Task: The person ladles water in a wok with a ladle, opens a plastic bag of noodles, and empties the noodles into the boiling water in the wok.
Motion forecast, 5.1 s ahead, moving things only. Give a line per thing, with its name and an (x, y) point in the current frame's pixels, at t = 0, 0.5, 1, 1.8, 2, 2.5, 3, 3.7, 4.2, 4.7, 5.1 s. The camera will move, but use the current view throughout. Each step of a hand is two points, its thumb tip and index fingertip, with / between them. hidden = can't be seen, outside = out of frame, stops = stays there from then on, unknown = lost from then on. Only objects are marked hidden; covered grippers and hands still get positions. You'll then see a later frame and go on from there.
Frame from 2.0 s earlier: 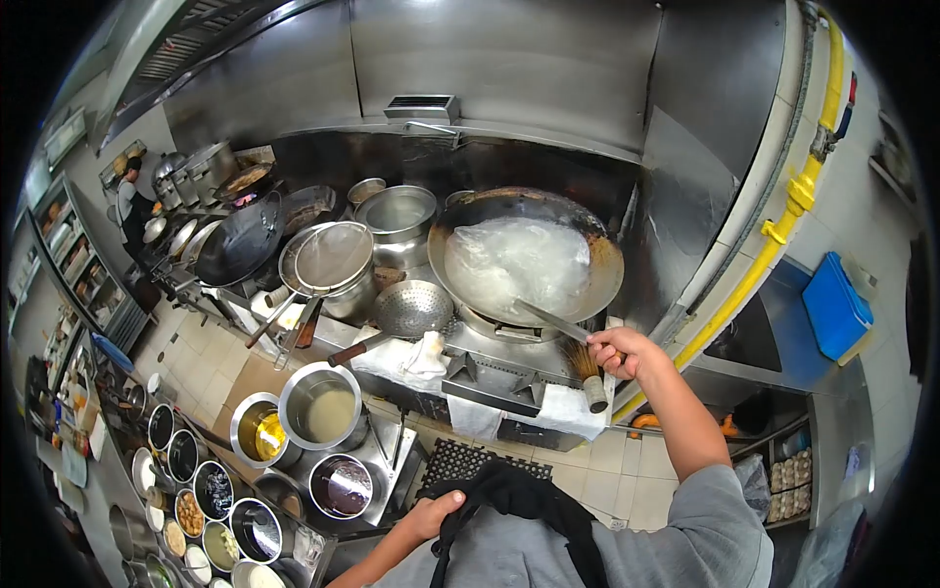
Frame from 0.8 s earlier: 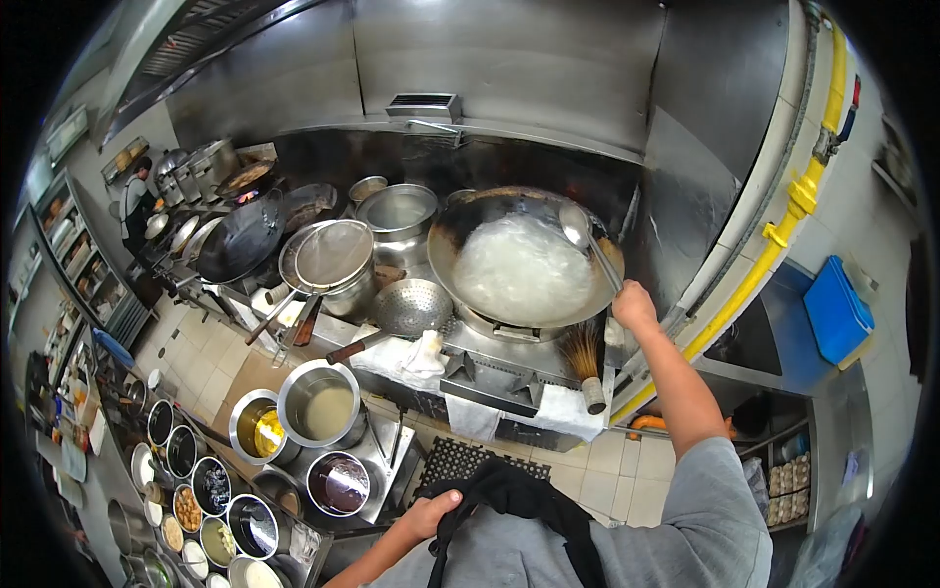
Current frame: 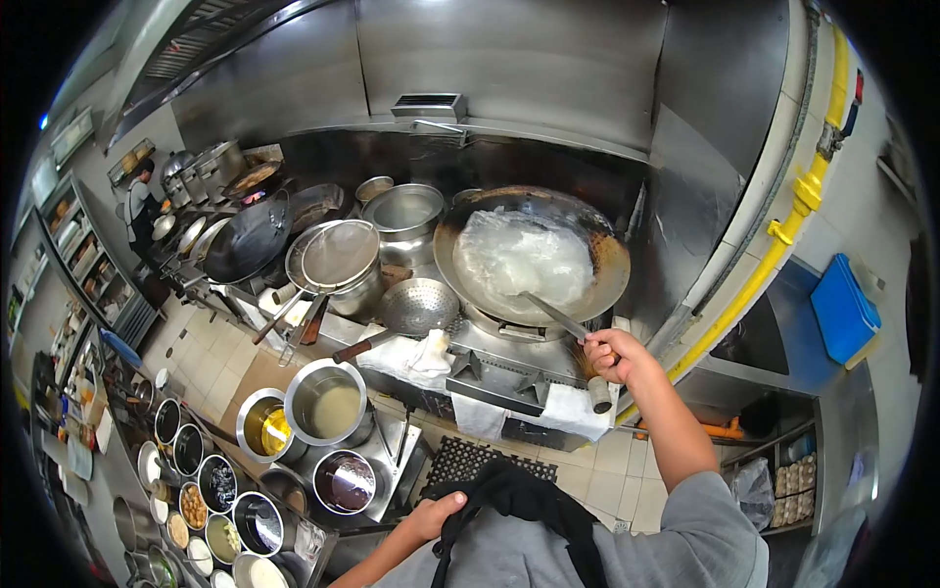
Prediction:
long-handled metal ladle: (548, 310) (588, 270) (603, 258) (555, 291) (579, 268) (624, 203) (597, 280) (565, 242) (603, 203) (543, 249) (403, 272)
left hand: (458, 492)/(472, 511) (462, 491)/(478, 512) (454, 493)/(472, 513) (449, 498)/(465, 516) (456, 496)/(471, 516) (461, 491)/(477, 513) (453, 492)/(467, 516) (451, 494)/(468, 513) (456, 488)/(471, 509) (405, 493)/(426, 513) (366, 491)/(391, 506)
right hand: (590, 335)/(592, 339) (619, 321)/(624, 321) (629, 310)/(633, 301) (596, 315)/(600, 319) (620, 308)/(625, 311) (650, 279)/(656, 263) (618, 327)/(622, 324) (592, 285)/(593, 286) (630, 292)/(641, 265) (541, 321)/(546, 324) (416, 343)/(422, 344)

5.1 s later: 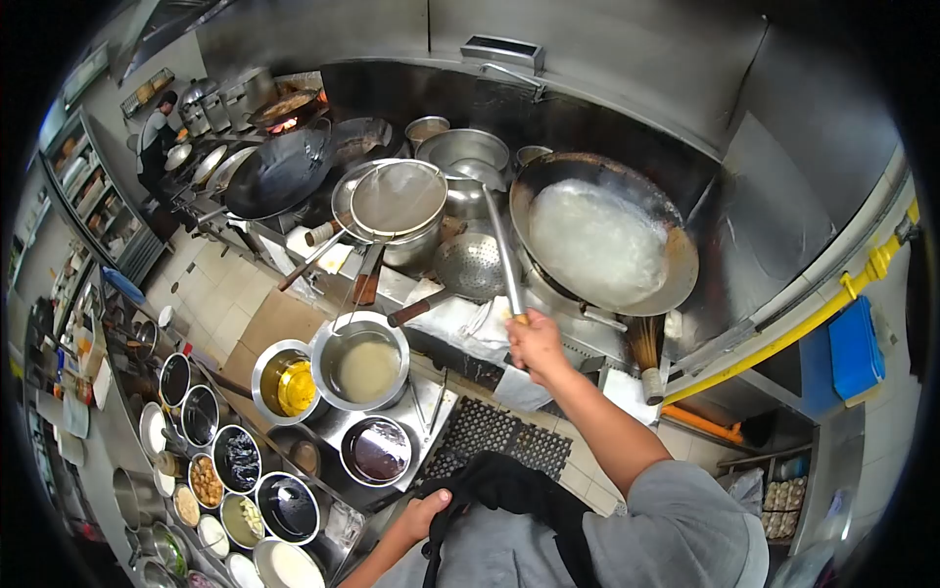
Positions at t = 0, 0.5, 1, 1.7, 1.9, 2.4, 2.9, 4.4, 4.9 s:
long-handled metal ladle: (498, 235) (471, 265) (461, 261) stops
left hand: (442, 489)/(463, 502) (405, 511)/(433, 528) (485, 571)/(506, 567) outside unknown
right hand: (508, 321)/(513, 322) (447, 316)/(456, 317) (497, 468)/(497, 449) (528, 500)/(531, 496) (489, 536)/(489, 529) outside outside outside outside

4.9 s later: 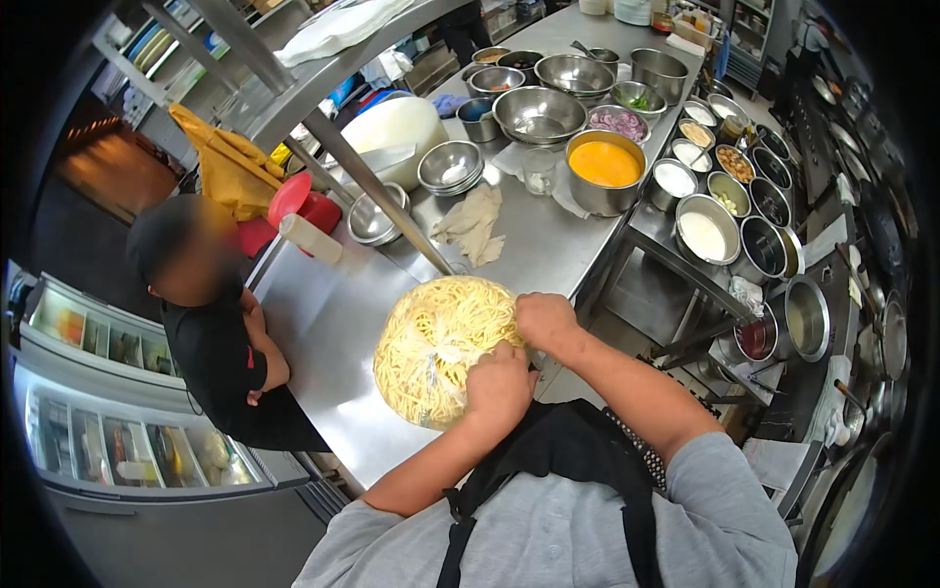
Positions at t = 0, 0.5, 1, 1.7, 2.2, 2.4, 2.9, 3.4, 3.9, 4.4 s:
clear plastic bag of yellow noodles: (445, 350) (453, 346) (449, 347) (583, 371) hidden hidden hidden hidden hidden hidden
left hand: (533, 370)/(513, 364) (483, 404)/(471, 414) (363, 385)/(357, 379) (474, 384)/(498, 377) (908, 335)/(907, 336) unknown
right hand: (526, 319)/(527, 319) (522, 289)/(521, 289) (512, 284)/(519, 277) (637, 305)/(619, 321) unknown

